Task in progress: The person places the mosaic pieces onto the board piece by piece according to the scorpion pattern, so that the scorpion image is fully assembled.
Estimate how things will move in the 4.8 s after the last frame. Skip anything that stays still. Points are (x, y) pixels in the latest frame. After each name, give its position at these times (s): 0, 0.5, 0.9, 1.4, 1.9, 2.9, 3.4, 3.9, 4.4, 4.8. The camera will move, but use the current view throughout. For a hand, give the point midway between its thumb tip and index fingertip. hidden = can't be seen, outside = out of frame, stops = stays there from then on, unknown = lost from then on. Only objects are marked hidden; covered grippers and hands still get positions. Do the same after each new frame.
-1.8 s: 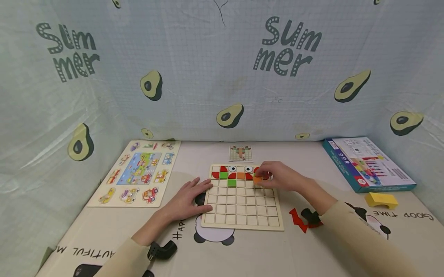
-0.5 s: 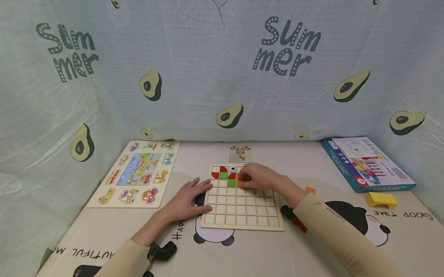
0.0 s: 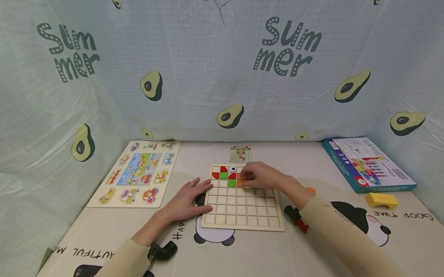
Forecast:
green square tile: hidden hidden (325, 214) (325, 214) (325, 214) (324, 213) (327, 211) (325, 208) (317, 200) (285, 190)
right hand: (238, 183) (249, 180) (267, 184) (290, 190) (306, 195) (317, 207) (319, 211) (321, 209) (313, 202) (284, 191)

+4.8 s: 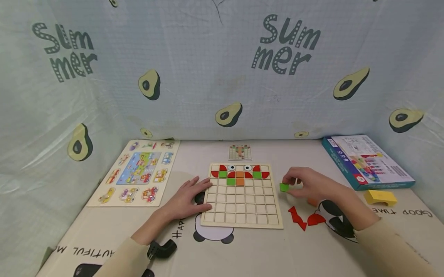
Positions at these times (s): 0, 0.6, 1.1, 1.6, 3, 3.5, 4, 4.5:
green square tile: (284, 188) (261, 182) (250, 182) stops
right hand: (282, 189) (258, 183) (248, 183) (246, 183) (263, 176) (286, 182) (291, 187) (290, 198)

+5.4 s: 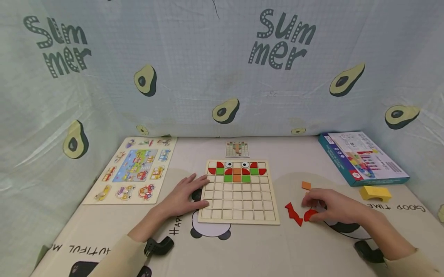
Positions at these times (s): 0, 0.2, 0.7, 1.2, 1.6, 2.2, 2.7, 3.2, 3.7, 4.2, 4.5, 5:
red quarter-circle tile: (308, 215) (308, 215) (305, 209) (303, 209) (299, 207) (295, 198) (263, 185) (240, 182) (230, 184) stops
right hand: (301, 213) (302, 214) (298, 210) (298, 212) (295, 211) (292, 201) (261, 188) (240, 184) (229, 186) (226, 189) stops

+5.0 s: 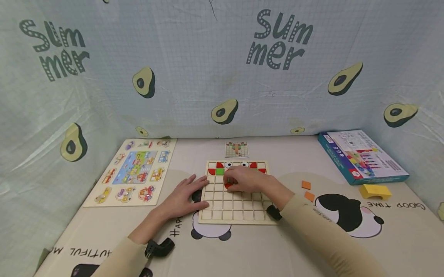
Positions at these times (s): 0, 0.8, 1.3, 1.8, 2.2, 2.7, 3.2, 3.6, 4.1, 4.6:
red quarter-circle tile: (316, 212) (316, 212) (316, 212) (316, 212) (316, 212) (317, 212) (315, 210) (309, 202) (307, 201) hidden
right hand: (223, 189) (233, 182) (258, 179) (285, 183) (298, 192) (306, 204) (306, 211) (301, 206) (295, 207) (289, 214)

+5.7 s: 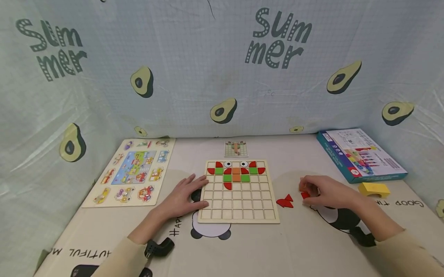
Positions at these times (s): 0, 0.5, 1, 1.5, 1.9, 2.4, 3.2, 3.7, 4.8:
red quarter-circle tile: (305, 195) (306, 196) (306, 196) (304, 197) (304, 197) (304, 197) (282, 187) (258, 183) (249, 186)
right hand: (297, 197) (300, 199) (299, 200) (298, 199) (298, 200) (298, 199) (278, 189) (254, 186) (247, 188)

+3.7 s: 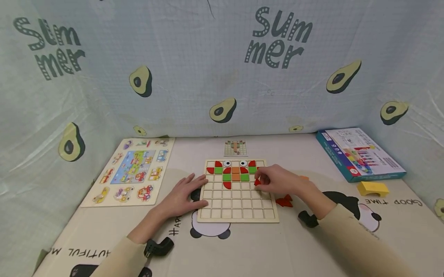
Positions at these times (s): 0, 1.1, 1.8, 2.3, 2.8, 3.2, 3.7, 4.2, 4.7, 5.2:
red quarter-circle tile: (257, 182) (248, 185) stops
right hand: (253, 186) (247, 187) (243, 187) (242, 186) (241, 186) (244, 183) (260, 174) (289, 171) (302, 179) (301, 180)

